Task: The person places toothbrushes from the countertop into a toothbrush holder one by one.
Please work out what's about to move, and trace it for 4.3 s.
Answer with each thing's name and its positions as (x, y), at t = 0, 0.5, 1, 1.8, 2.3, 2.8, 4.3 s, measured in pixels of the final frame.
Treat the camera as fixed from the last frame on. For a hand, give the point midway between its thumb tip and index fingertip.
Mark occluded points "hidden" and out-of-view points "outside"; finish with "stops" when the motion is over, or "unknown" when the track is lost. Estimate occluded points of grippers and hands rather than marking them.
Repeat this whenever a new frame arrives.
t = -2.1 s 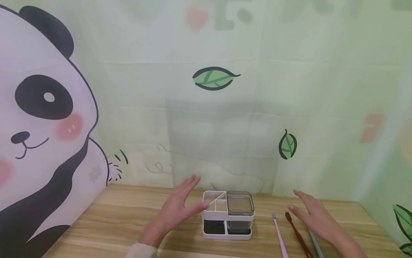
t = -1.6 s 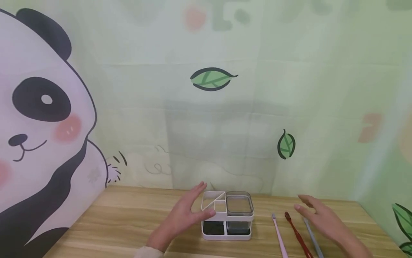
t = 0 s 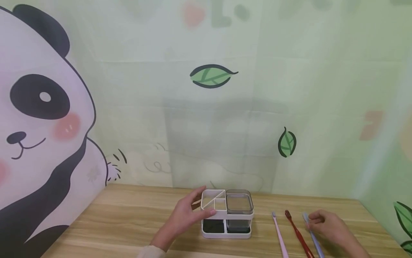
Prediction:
light blue toothbrush: (314, 238) (314, 237) (315, 233) (311, 210) (298, 192) (281, 186) (243, 173)
right hand: (297, 215) (298, 220) (298, 213) (297, 186) (289, 174) (275, 167) (241, 160)

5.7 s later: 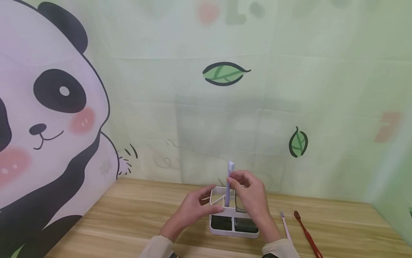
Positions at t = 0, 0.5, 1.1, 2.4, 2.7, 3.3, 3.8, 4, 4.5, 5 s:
light blue toothbrush: (229, 188) (227, 195) (225, 198) stops
right hand: (224, 174) (222, 179) (221, 182) (238, 179) (251, 181) (275, 187) (282, 192) (284, 193) (291, 196) (294, 200)

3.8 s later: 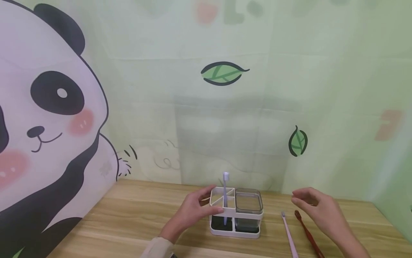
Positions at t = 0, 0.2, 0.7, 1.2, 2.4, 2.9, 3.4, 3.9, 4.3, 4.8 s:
dark red toothbrush: (308, 235) (308, 235) (308, 235) (308, 235) (308, 235) (309, 236) (308, 234) (309, 227) (310, 224) (310, 218)
right hand: (282, 192) (285, 192) (291, 195) (294, 199) (293, 217) (292, 220) (292, 219) (292, 211) (294, 206) (295, 198)

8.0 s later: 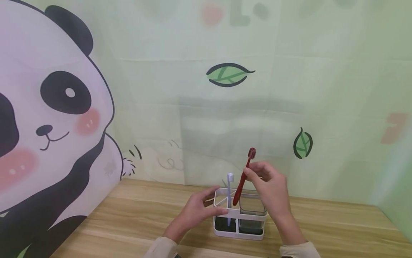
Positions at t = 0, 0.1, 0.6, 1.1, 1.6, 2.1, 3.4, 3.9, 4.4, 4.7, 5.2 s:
dark red toothbrush: (243, 177) (243, 178) (238, 186) (236, 194) (236, 199) stops
right hand: (240, 165) (239, 167) (235, 173) (232, 180) (231, 185) (232, 186) (273, 193) (282, 205) (282, 215) (281, 218) (280, 221)

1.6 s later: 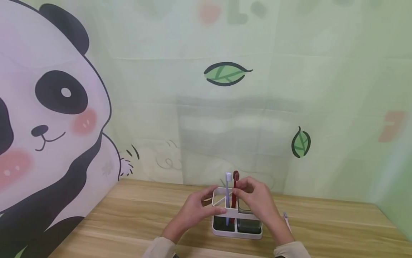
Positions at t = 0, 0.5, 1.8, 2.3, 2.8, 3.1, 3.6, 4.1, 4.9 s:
pink toothbrush: (288, 226) (288, 226) (288, 226) (288, 226) (288, 226) (291, 238) (292, 238) (293, 235) (282, 222)
right hand: (230, 184) (230, 186) (271, 193) (280, 204) (280, 214) (279, 218) (278, 220) (279, 215) (280, 194)

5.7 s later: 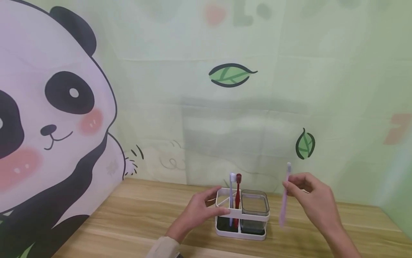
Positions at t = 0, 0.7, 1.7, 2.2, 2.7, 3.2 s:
pink toothbrush: (285, 194) (262, 184) (248, 181) (243, 189) (241, 194) hidden
right hand: (276, 177) (256, 169) (245, 167) (240, 174) (237, 177) unknown

